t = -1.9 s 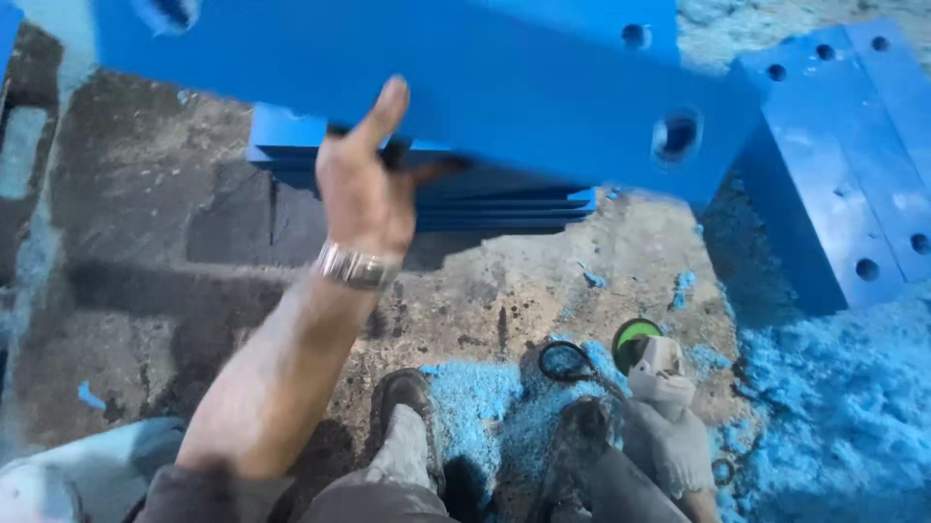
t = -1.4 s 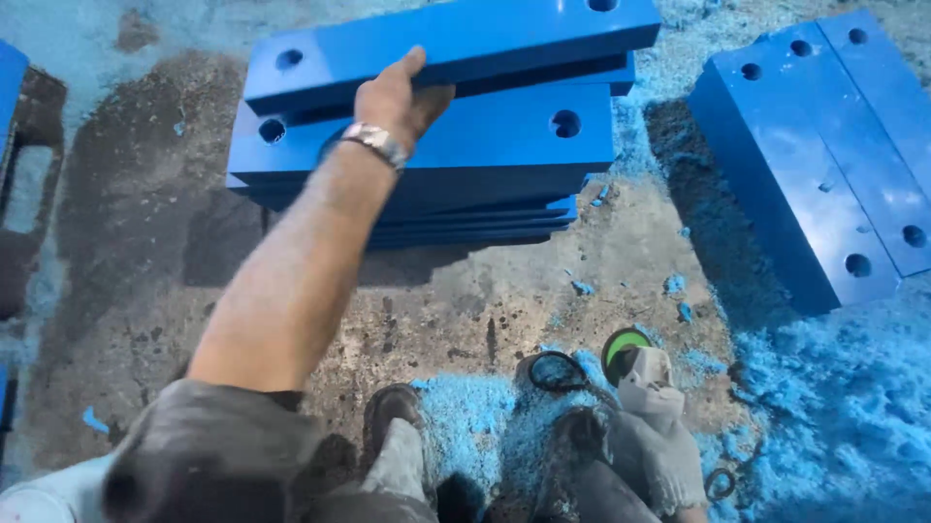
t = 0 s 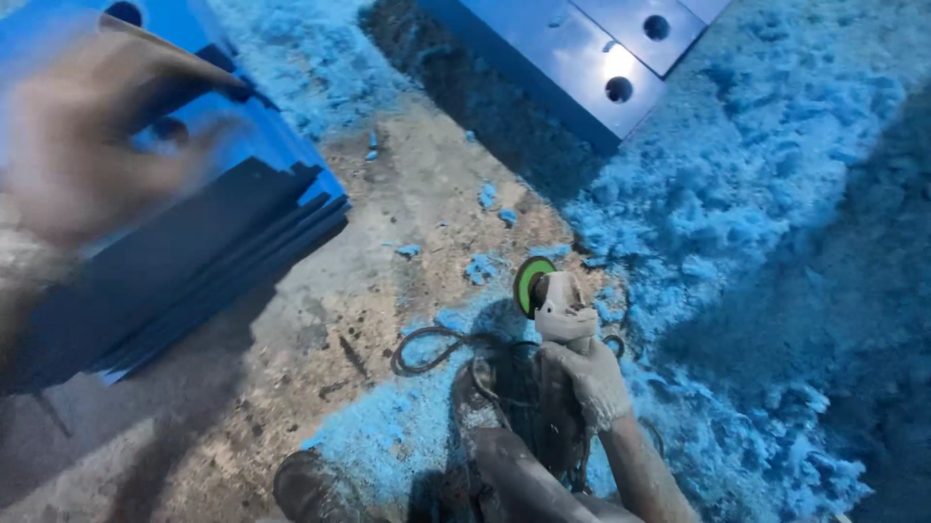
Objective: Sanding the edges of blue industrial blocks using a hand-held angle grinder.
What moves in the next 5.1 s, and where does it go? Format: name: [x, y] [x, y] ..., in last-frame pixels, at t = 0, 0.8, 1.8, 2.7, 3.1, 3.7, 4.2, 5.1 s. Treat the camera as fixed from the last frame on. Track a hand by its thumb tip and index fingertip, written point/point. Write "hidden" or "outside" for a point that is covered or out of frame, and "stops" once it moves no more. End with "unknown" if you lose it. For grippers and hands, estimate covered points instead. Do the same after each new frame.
angle grinder with green disc: [563, 323] [638, 348] [625, 344] [568, 312] [542, 322] [554, 314] [557, 327] [458, 309]
blue block with two holes: [545, 25] [523, 73] [445, 118] [358, 312] [359, 306] [358, 307] [380, 347] [384, 321]
left hand: [227, 109]/[220, 72] [578, 180]/[565, 151] [535, 188]/[461, 158] [317, 410]/[321, 331] [343, 358]/[315, 324] [357, 376]/[306, 329] [367, 394]/[337, 378] [359, 363]/[337, 339]
right hand: [552, 351]/[550, 352] [624, 364]/[616, 355] [613, 362]/[601, 351] [562, 348]/[564, 341] [534, 359]/[532, 351] [536, 357]/[558, 337] [529, 350]/[539, 344] [459, 352]/[477, 316]

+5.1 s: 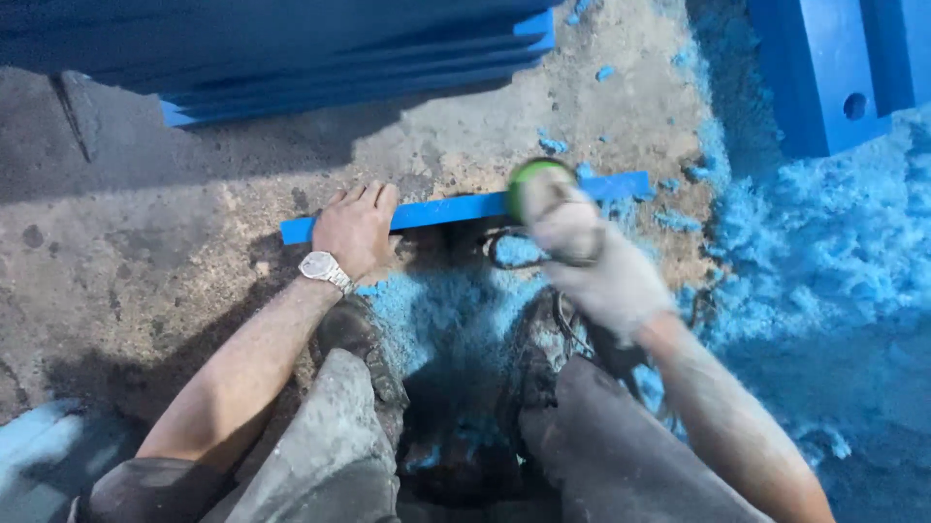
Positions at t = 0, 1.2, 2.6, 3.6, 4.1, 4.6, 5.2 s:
angle grinder with green disc: [567, 232] [578, 244] [566, 226] [423, 224] [393, 239] [413, 229] [344, 234]
blue block with two holes: [465, 208] [466, 207] [456, 205] [461, 205] [466, 211] [446, 209] [483, 204]
left hand: [395, 240]/[387, 203] [391, 240]/[386, 203] [315, 245]/[303, 220] [312, 246]/[302, 216] [317, 238]/[306, 218] [308, 246]/[301, 217] [336, 235]/[318, 204]
right hand: [553, 276]/[577, 249] [543, 288]/[598, 262] [527, 274]/[585, 248] [419, 278]/[466, 221] [391, 292]/[430, 238] [410, 287]/[452, 255] [335, 294]/[384, 241]

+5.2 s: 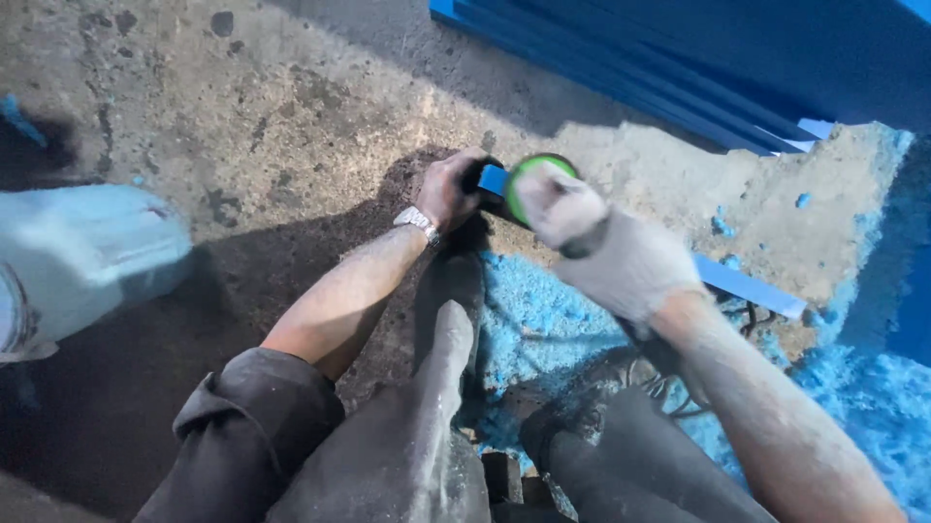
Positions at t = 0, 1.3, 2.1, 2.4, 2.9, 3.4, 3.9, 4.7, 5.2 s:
angle grinder with green disc: [567, 215] [849, 412] [909, 469] [910, 495] [871, 491] [903, 489] [872, 485] [868, 481] [875, 479]
blue block with two holes: [640, 247] [706, 237] [834, 320] [846, 338] [824, 329] [822, 334] [814, 316] [804, 311] [823, 331]
left hand: [478, 193]/[488, 159] [585, 206]/[628, 137] [833, 367]/[910, 321] [847, 397]/[906, 351] [823, 380]/[897, 346] [831, 411]/[897, 380] [812, 390]/[907, 372] [794, 378]/[884, 368] [804, 381]/[897, 367]
right hand: [534, 264]/[589, 240] [805, 425]/[813, 420] [834, 510]/[849, 473] outside/[888, 447] outside/[853, 462] outside/[883, 457] outside/[849, 459] outside/[848, 438] outside/[824, 487]

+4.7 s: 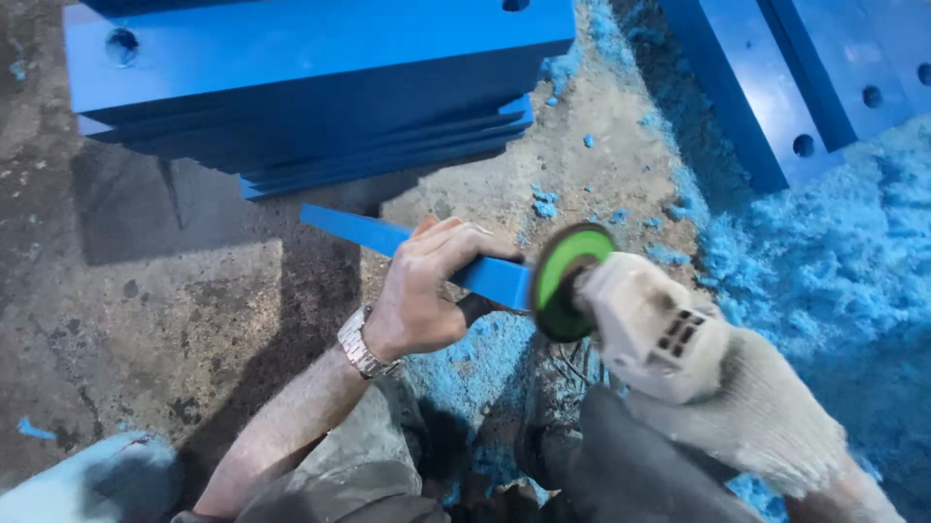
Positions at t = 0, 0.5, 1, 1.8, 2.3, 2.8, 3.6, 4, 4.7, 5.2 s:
angle grinder with green disc: [655, 334] [701, 325] [685, 320] [668, 331] [758, 316] [695, 307] [628, 256] [625, 235] [598, 242] [571, 253]
blue block with two holes: [436, 256] [448, 261] [445, 261] [446, 257] [494, 232] [457, 235] [480, 258] stops
left hand: [498, 297]/[509, 257] [494, 296]/[501, 254] [503, 300]/[506, 258] [527, 303]/[531, 259] [563, 247]/[580, 225] [445, 254]/[447, 224] [466, 274]/[465, 246] stops
right hand: [636, 408]/[637, 307] [673, 394]/[680, 357] [658, 398]/[668, 347] [654, 410]/[656, 290] [736, 348]/[727, 336] [647, 338]/[679, 334] [598, 296]/[642, 280] [602, 275]/[634, 264] [586, 277]/[631, 258] [549, 289]/[596, 264]

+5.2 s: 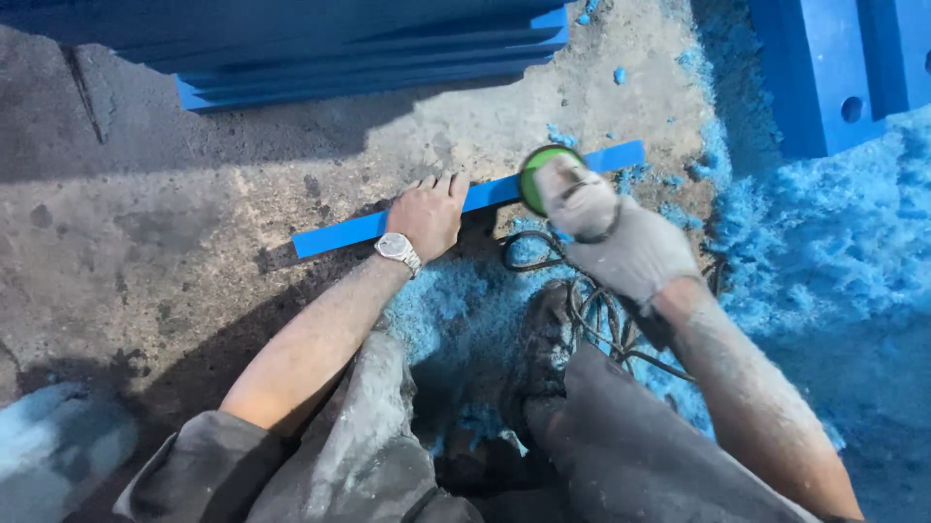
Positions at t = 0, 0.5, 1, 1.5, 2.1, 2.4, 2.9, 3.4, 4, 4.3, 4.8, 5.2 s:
angle grinder with green disc: [585, 206] [629, 202] [576, 211] [455, 224] [453, 234] [393, 255] [345, 286] [357, 269] [671, 193] [661, 236] [611, 284] [580, 289]
blue block with two holes: [471, 198] [470, 198] [461, 197] [409, 205] [349, 223] [340, 229] [321, 249] [319, 241] [36, 372] hidden hidden hidden
left hand: [449, 217]/[451, 184] [453, 221]/[452, 183] [429, 221]/[429, 186] [349, 271]/[330, 251] [340, 280]/[322, 261] [331, 283]/[322, 261] [335, 285]/[320, 264] [338, 287]/[323, 260] [280, 274]/[244, 256] [97, 326]/[4, 284] [259, 319]/[224, 260] [295, 332]/[280, 274]
right hand: [559, 246]/[607, 219] [609, 249]/[646, 230] [559, 255]/[603, 235] [457, 274]/[498, 234] [449, 278]/[484, 254] [412, 283]/[440, 280] [357, 324]/[393, 280] [363, 312]/[405, 266] [646, 240]/[669, 238] [635, 285]/[646, 276] [586, 376]/[597, 305] [565, 382]/[581, 324]

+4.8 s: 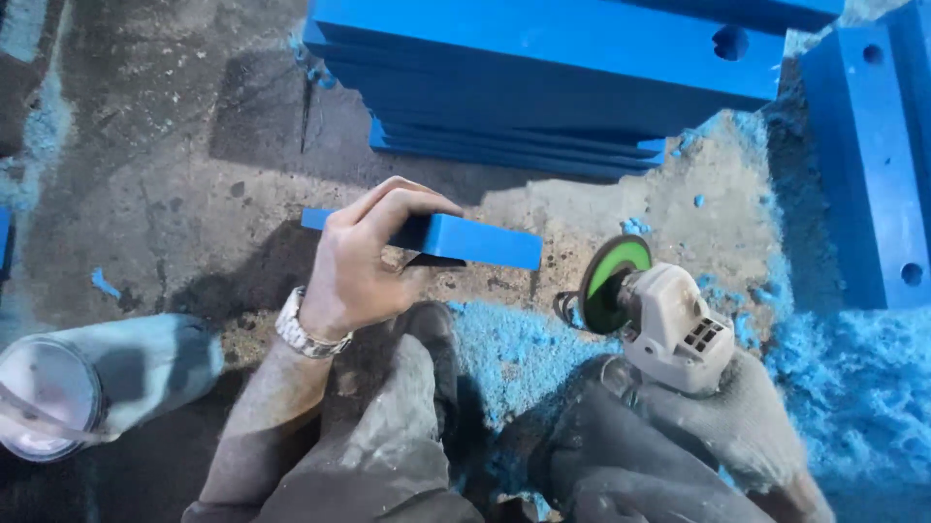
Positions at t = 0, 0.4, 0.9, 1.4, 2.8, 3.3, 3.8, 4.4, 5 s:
angle grinder with green disc: [676, 334] [651, 327] [645, 316] [692, 324] [756, 399] [738, 441] [721, 480] [831, 457] [755, 385]
blue block with two holes: hidden hidden [540, 237] [525, 231] [568, 179] [928, 243] stops
blue block with two holes: [887, 160] [887, 160] [887, 160] [887, 160] [887, 160] [887, 160] [902, 208] [792, 217] [573, 278]
left hand: [436, 263]/[450, 212] [449, 282]/[473, 232] [457, 282]/[483, 236] [521, 269]/[538, 219] [486, 232]/[500, 202] [665, 280]/[658, 261] [891, 327]/[819, 298] [685, 296]/[664, 262] [435, 283]/[446, 249]
right hand: [641, 401]/[659, 353] [625, 397]/[644, 360] [620, 394]/[636, 352] [664, 376]/[676, 362] outside unknown

